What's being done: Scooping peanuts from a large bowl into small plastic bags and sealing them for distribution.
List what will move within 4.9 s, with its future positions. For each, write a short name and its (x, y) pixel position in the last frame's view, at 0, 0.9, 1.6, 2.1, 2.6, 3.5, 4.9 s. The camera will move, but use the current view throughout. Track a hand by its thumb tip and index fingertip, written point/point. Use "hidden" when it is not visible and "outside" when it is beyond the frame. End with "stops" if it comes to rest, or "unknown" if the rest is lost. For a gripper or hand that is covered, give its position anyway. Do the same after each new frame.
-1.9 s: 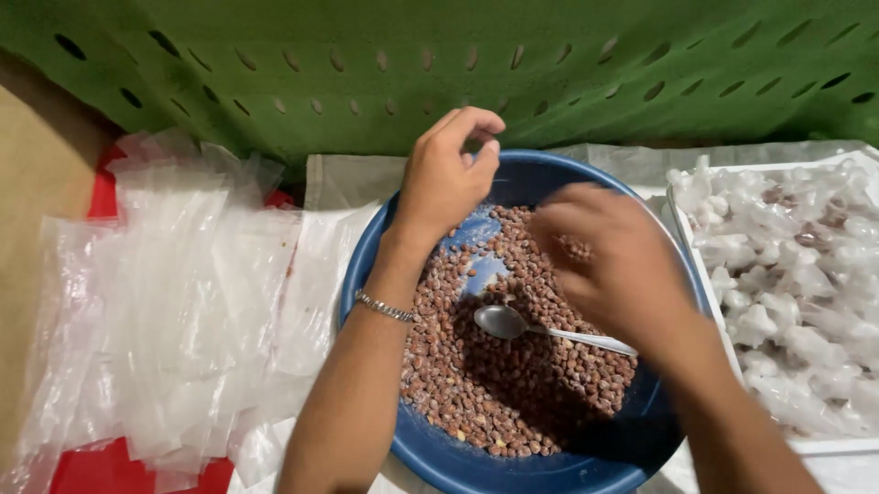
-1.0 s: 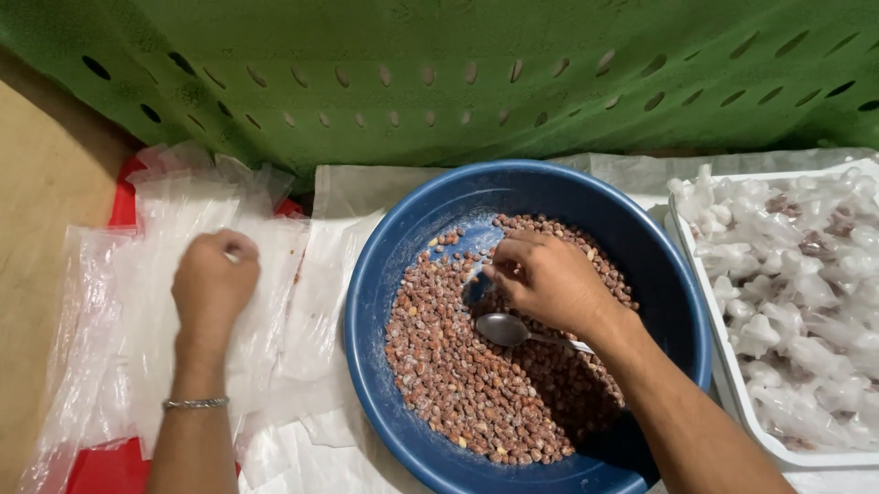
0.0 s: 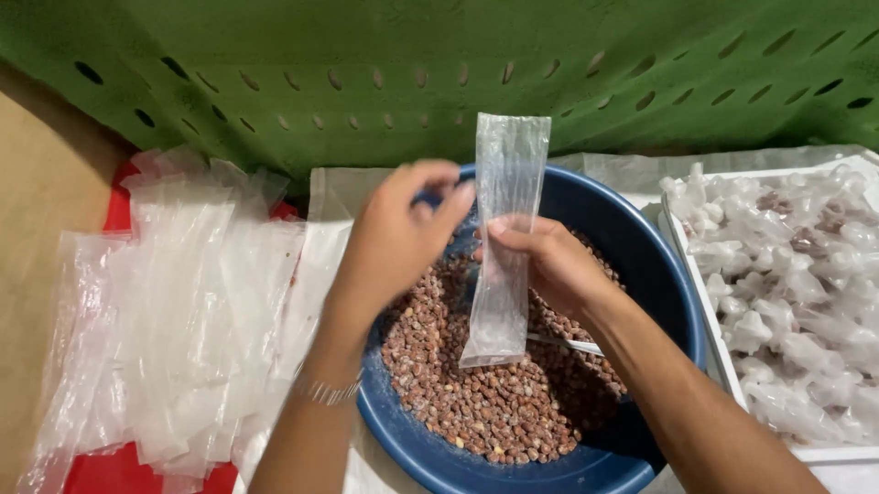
metal spoon: (547, 340) (535, 333) (525, 284) (520, 328) (650, 267) (593, 229) (550, 313)
small clear plastic bag: (504, 240) (483, 266) (481, 257) (477, 269) (484, 276) (491, 280) (477, 273)
left hand: (481, 207)/(469, 187) (516, 199)/(522, 200) (507, 207)/(511, 202) (521, 229)/(523, 227) (525, 256)/(531, 241) (530, 274)/(536, 256) (513, 258)/(495, 237)
right hand: (488, 228)/(487, 232) (564, 346)/(570, 341) (555, 287)/(554, 275) (555, 330)/(561, 329) (687, 274)/(706, 279) (615, 235)/(640, 229) (584, 314)/(596, 322)

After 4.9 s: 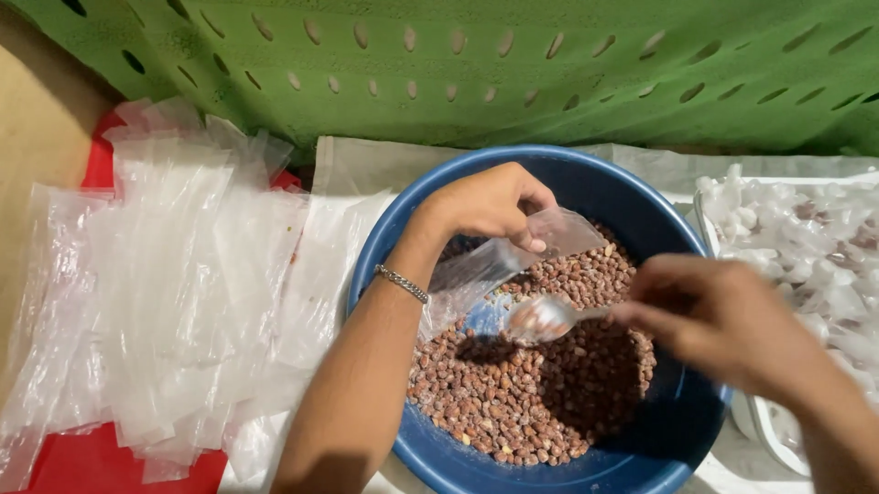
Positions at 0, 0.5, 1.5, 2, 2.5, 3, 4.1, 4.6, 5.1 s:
metal spoon: (584, 314) (664, 229) (633, 212) (573, 325) (567, 335) stops
small clear plastic bag: (497, 263) (501, 270) (502, 263) (514, 223) (529, 185) (564, 150) (624, 108) (639, 114) (548, 175)
left hand: (536, 250)/(521, 227) (534, 264)/(549, 252) (532, 251)/(545, 240) (553, 171)/(554, 170) (548, 145)/(553, 120) (549, 123)/(548, 116) (574, 173)/(579, 160) (536, 147)/(533, 120) (523, 165)/(529, 149)
right hand: (613, 316)/(623, 325) (697, 238)/(722, 238) (663, 207)/(688, 227) (602, 319)/(616, 323) (593, 111)/(599, 124) (563, 153)/(565, 162) (591, 139)/(592, 137) (671, 103)/(660, 117) (536, 204)/(552, 152)

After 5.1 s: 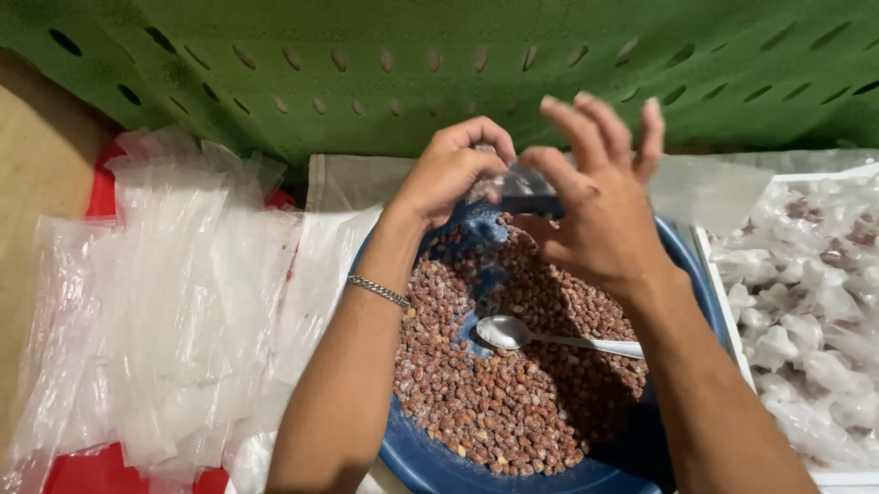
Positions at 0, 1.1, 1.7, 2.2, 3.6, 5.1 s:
small clear plastic bag: (529, 182) (528, 181) (537, 182) (521, 177) (539, 239) (524, 199)
left hand: (504, 173)/(508, 158) (514, 184)/(519, 170) (517, 178)/(529, 167) (496, 176)/(507, 168) (520, 234)/(523, 233) (526, 199)/(526, 193)
right hand: (517, 212)/(529, 160) (564, 198)/(550, 188) (554, 207)/(539, 134) (565, 194)/(558, 196) (538, 222)/(548, 245) (534, 217)/(542, 201)

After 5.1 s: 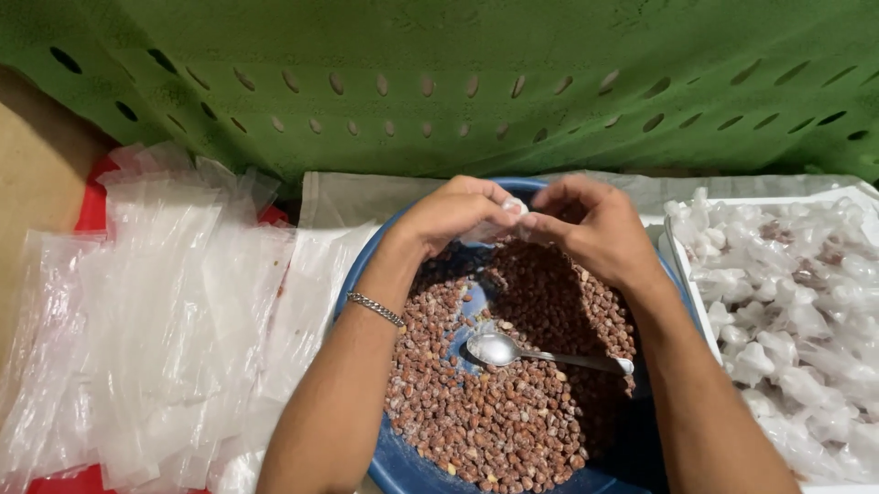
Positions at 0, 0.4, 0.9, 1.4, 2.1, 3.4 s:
small clear plastic bag: (512, 215) (505, 219) (516, 214) (535, 218) (532, 202) (533, 207)
left hand: (515, 216)/(514, 209) (505, 216)/(514, 211) (516, 209)/(529, 195) (517, 207)/(538, 181) (505, 174)/(518, 158) (538, 187)/(543, 162)
right hand: (522, 233)/(529, 218) (508, 238)/(507, 215) (524, 209)/(527, 212) (534, 200)/(524, 201) (530, 198)/(529, 197) (512, 213)/(518, 199)

